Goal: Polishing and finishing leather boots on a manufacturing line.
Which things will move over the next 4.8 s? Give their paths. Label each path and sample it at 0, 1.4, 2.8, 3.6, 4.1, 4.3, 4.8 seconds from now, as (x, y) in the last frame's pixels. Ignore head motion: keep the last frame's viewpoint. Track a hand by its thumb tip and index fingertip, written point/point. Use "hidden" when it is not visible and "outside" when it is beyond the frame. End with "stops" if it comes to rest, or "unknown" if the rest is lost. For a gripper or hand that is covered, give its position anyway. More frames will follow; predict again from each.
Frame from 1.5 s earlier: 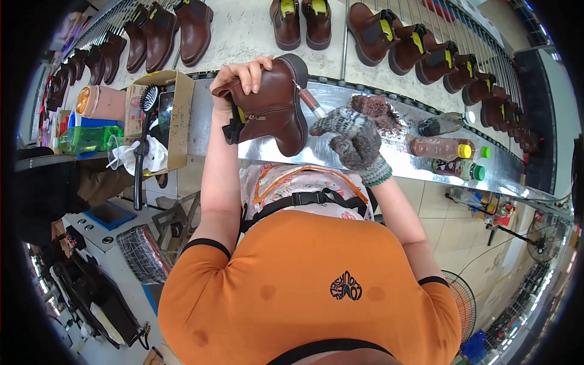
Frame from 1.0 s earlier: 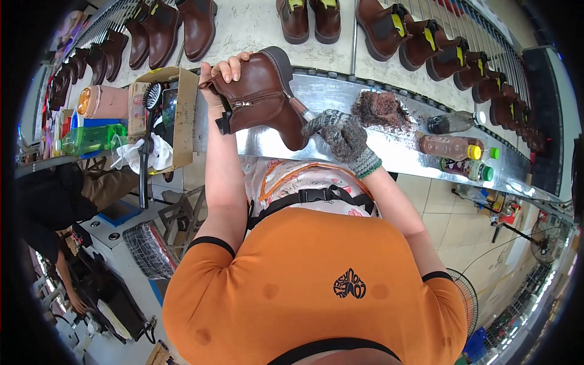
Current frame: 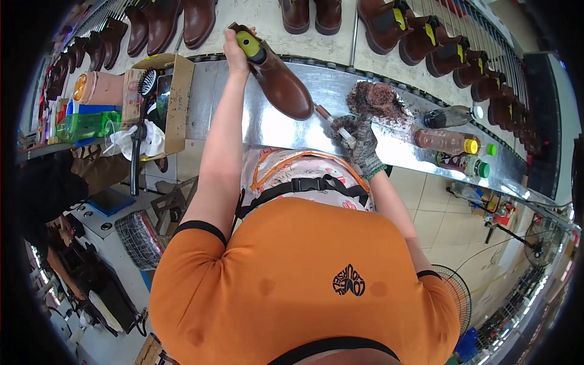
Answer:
brown leather ankle boot: (276, 79) (310, 120) (317, 93) outside stops
syringe of brown polish: (328, 119) (344, 123) (379, 155) (377, 135) (379, 133) stops
left hand: (225, 28)/(250, 29) (297, 138)/(285, 122) (291, 94)/(301, 93) (261, 12)/(237, 8) (288, 81)/(281, 64) (291, 81)/(283, 64) (296, 62)/(287, 52)
right hand: (369, 114)/(337, 124) (353, 137)/(346, 134) (425, 170)/(390, 162) (371, 141)/(369, 134) (357, 135)/(357, 122) (354, 133)/(353, 118) (365, 141)/(368, 132)

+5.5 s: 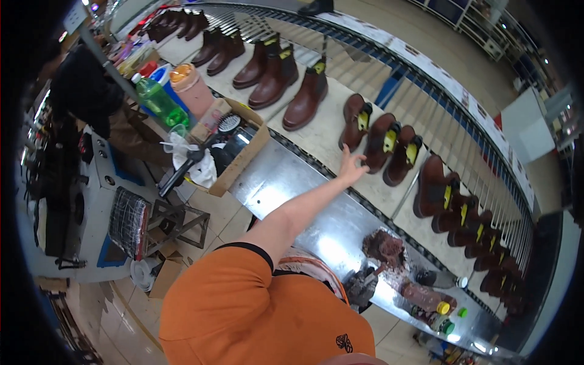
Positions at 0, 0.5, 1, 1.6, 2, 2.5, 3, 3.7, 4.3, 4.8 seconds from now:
left hand: (369, 170)/(366, 160) (367, 169)/(366, 158) (350, 195)/(349, 178) (341, 205)/(345, 189) (342, 204)/(345, 188) (341, 205)/(343, 188) (334, 204)/(340, 194) stops
right hand: (356, 249)/(361, 244) (360, 261)/(365, 257) unknown

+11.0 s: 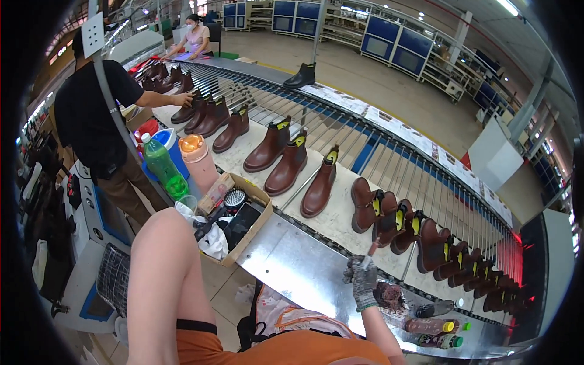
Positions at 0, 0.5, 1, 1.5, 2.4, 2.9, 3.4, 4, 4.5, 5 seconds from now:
syringe of brown polish: (370, 253) (350, 266) (348, 264) (348, 265) (345, 265) (345, 265) (345, 264) (344, 264) (342, 264) (353, 262)
right hand: (353, 260)/(354, 260) (339, 274)/(343, 275) (338, 272)/(342, 273) (338, 271)/(342, 273) (336, 270)/(340, 272) (336, 270)/(340, 272) (336, 270)/(340, 272) (335, 272)/(340, 274) (334, 269)/(337, 270) (342, 268)/(342, 265)

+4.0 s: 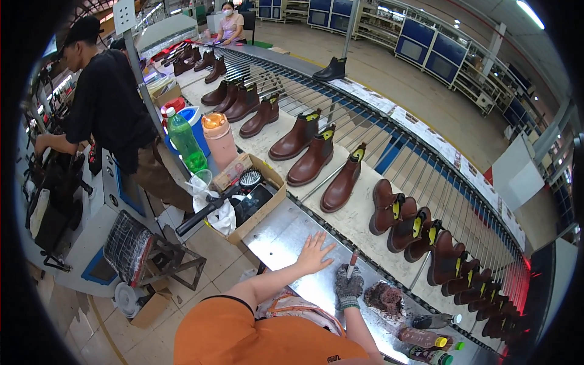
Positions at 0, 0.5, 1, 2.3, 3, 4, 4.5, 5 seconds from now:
brown leather ankle boot: (342, 182) (342, 182) (342, 182) (342, 182) (341, 190) (313, 254) stops
syringe of brown polish: (352, 263) (350, 262) (361, 262) (354, 265) (354, 266) (355, 260) (379, 307) (372, 320)
right hand: (342, 269)/(346, 272) (340, 266)/(344, 268) (349, 265)/(350, 263) (343, 268)/(348, 266) (342, 269)/(346, 267) (344, 267)/(350, 261) (366, 311)/(392, 305) (352, 329)/(370, 319)

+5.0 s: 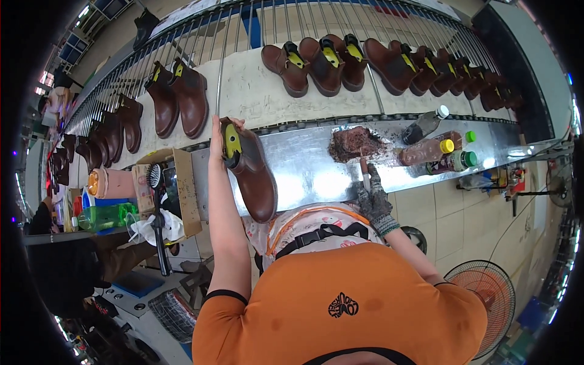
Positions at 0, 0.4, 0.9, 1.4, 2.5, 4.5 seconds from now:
syringe of brown polish: (365, 172) (367, 172) (372, 174) (364, 166) (461, 108) (309, 148)
left hand: (212, 113)/(239, 128) (216, 110)/(239, 123) (228, 109)/(250, 120) (228, 107)/(249, 118) (229, 108)/(250, 117) (242, 179)/(255, 181)
right hand: (356, 194)/(362, 173) (363, 185)/(373, 167) (366, 184)/(375, 165) (355, 165)/(362, 145) (452, 117)/(459, 104) (333, 196)/(323, 168)

